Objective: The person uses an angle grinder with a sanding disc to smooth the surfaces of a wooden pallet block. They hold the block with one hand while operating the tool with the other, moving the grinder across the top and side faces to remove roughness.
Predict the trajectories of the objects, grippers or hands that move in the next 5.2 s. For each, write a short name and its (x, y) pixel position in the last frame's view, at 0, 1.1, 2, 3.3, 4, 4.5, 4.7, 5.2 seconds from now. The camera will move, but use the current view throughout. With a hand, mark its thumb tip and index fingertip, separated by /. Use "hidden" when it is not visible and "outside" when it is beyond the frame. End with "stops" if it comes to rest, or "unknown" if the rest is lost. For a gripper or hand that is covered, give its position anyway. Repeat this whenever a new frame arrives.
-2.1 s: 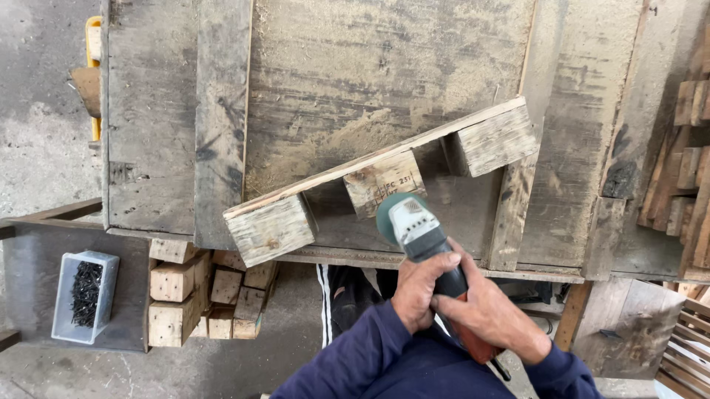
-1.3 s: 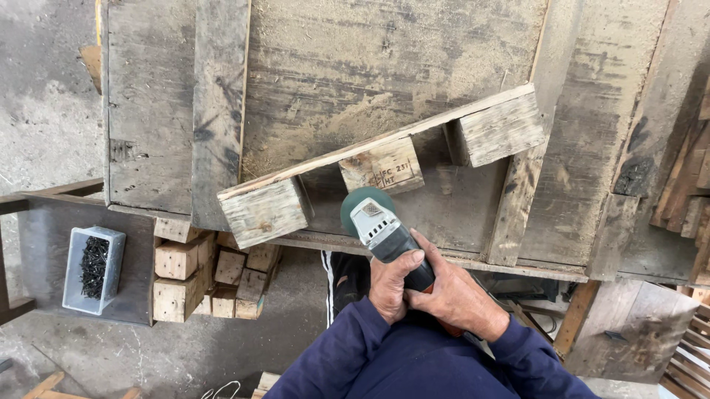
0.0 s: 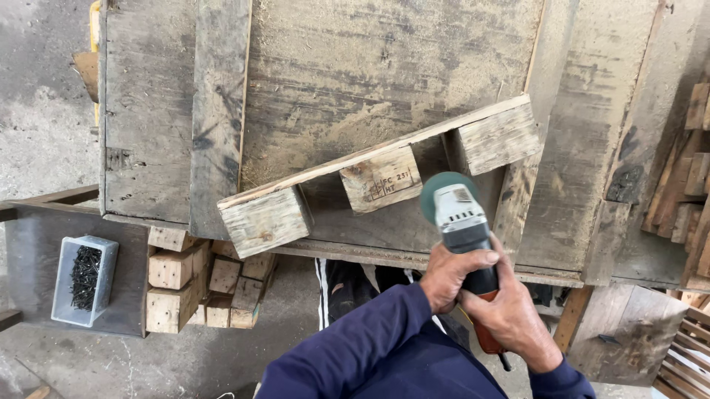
angle grinder with green sanding disc: (470, 252) (449, 238) (424, 235) (441, 225) (470, 202) (448, 205) (441, 239) (423, 233)
left hand: (492, 259)/(489, 244) (467, 238)/(466, 226) (440, 237)/(446, 226) (460, 226)/(462, 217) (485, 198)/(485, 190) (462, 203)/(462, 193) (456, 234)/(457, 225) (437, 229)/(441, 227)
right hand: (463, 290)/(493, 227) (445, 276)/(476, 211) (422, 276)/(447, 202) (439, 268)/(469, 198) (480, 249)/(495, 173) (459, 251)/(472, 179) (442, 283)/(461, 209) (424, 274)/(446, 208)

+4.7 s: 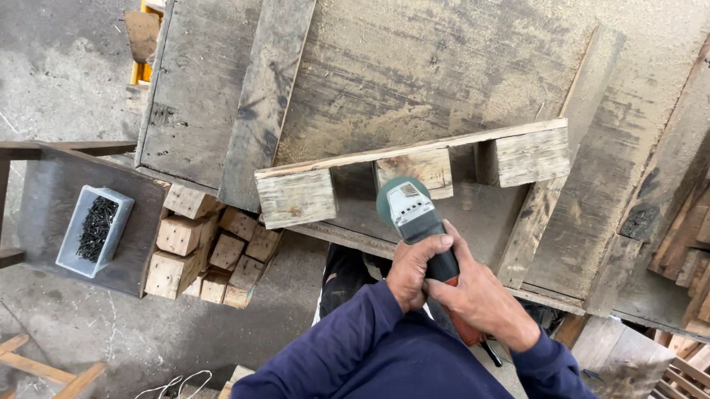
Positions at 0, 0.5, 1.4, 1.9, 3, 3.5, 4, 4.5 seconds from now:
angle grinder with green sanding disc: (429, 242) (413, 235) (412, 261) (411, 263) (420, 232) (409, 242) (438, 244) (422, 266)
left hand: (444, 238)/(446, 232) (427, 233)/(430, 232) (429, 261)/(428, 253) (426, 263)/(427, 259) (435, 235)/(445, 231) (422, 244)/(429, 235) (454, 247)/(455, 236) (441, 271)/(440, 259)
right hand: (427, 282)/(452, 216) (410, 272)/(437, 214) (405, 297)/(436, 238) (407, 303)/(428, 240) (416, 271)/(445, 208) (407, 280)/(429, 213) (431, 282)/(460, 218) (414, 310)/(445, 242)

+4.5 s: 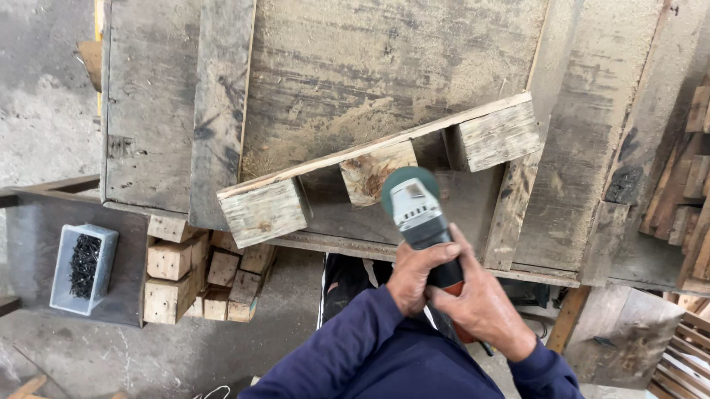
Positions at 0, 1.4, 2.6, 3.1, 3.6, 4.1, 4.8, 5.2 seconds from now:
angle grinder with green sanding disc: (433, 245) (431, 237) (422, 243) (423, 239) (415, 231) (414, 238) (439, 230) (397, 248)
left hand: (453, 249)/(451, 236) (448, 235)/(447, 233) (442, 240)/(439, 235) (440, 236)/(439, 231) (430, 227)/(431, 225) (430, 235)/(432, 231) (456, 229)/(457, 226) (408, 246)/(412, 241)
right hand: (428, 292)/(455, 217) (442, 282)/(450, 237) (434, 286)/(441, 238) (434, 284)/(442, 233) (426, 276)/(437, 225) (425, 282)/(435, 230) (442, 274)/(463, 226) (406, 296)/(419, 233)

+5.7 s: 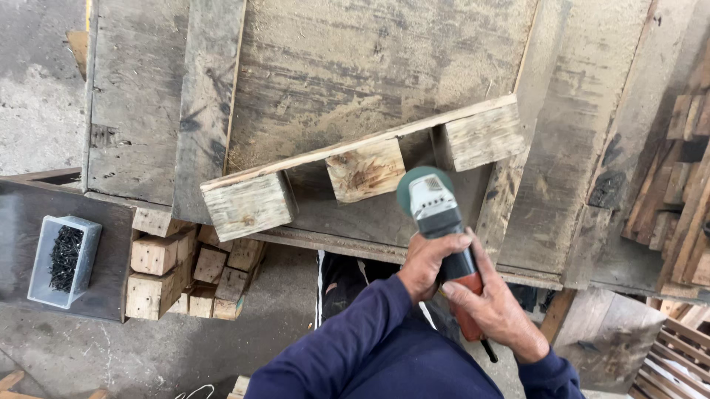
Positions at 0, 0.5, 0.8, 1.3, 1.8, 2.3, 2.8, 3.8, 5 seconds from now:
angle grinder with green sanding disc: (447, 239) (406, 237) (425, 228) (430, 226) (429, 226) (419, 227) (429, 227) (391, 234) (511, 260)
left hand: (463, 241)/(463, 234) (418, 235)/(421, 232) (439, 228)/(441, 224) (444, 224)/(446, 220) (443, 224)/(444, 220) (434, 227)/(436, 222) (445, 228)/(444, 222) (405, 230)/(402, 224) (536, 264)/(528, 258)
right hand: (445, 282)/(472, 234) (412, 287)/(429, 228) (429, 278)/(449, 219) (434, 273)/(450, 214) (435, 273)/(451, 213) (429, 277)/(445, 217) (438, 278)/(451, 217) (404, 282)/(409, 223) (509, 305)/(524, 261)

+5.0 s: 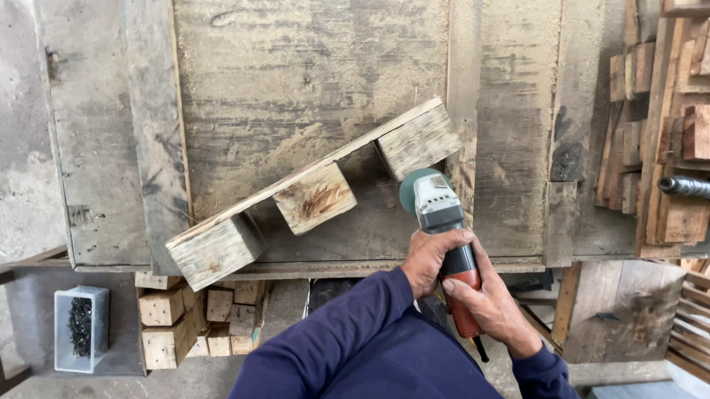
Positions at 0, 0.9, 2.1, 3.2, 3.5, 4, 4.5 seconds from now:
angle grinder with green sanding disc: (448, 236) (472, 189) (482, 173) (491, 215) (475, 233) (464, 247) (470, 221)
left hand: (467, 234)/(464, 230) (491, 182)/(489, 184) (502, 165)/(500, 172) (513, 212)/(511, 213) (494, 234)/(494, 236) (482, 245)/(482, 242) (491, 217)/(488, 213)
right hand: (449, 282)/(470, 235) (477, 229)/(488, 191) (489, 212)/(498, 174) (493, 263)/(508, 226) (480, 283)/(494, 241) (463, 289)/(482, 243) (477, 273)/(482, 216)

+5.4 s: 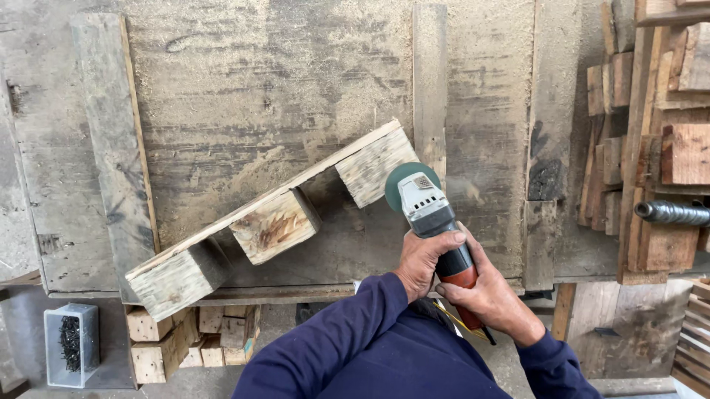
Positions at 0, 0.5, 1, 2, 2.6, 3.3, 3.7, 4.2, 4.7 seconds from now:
angle grinder with green sanding disc: (440, 235) (455, 228) (389, 246) (380, 239) (417, 208) (424, 215) (448, 219) (423, 253) (445, 231)
left hand: (459, 236)/(456, 228) (471, 231)/(471, 224) (401, 244)/(405, 239) (391, 233)/(397, 230) (430, 205)/(435, 202) (438, 213)/(442, 207) (464, 217)/(466, 213) (441, 250)/(443, 248) (461, 227)/(462, 225)
right hand: (442, 288)/(459, 225) (447, 280)/(474, 225) (396, 303)/(415, 232) (390, 294)/(402, 225) (414, 260)/(441, 201) (425, 270)/(448, 200) (443, 274)/(472, 212) (429, 309)/(448, 244) (441, 283)/(466, 229)

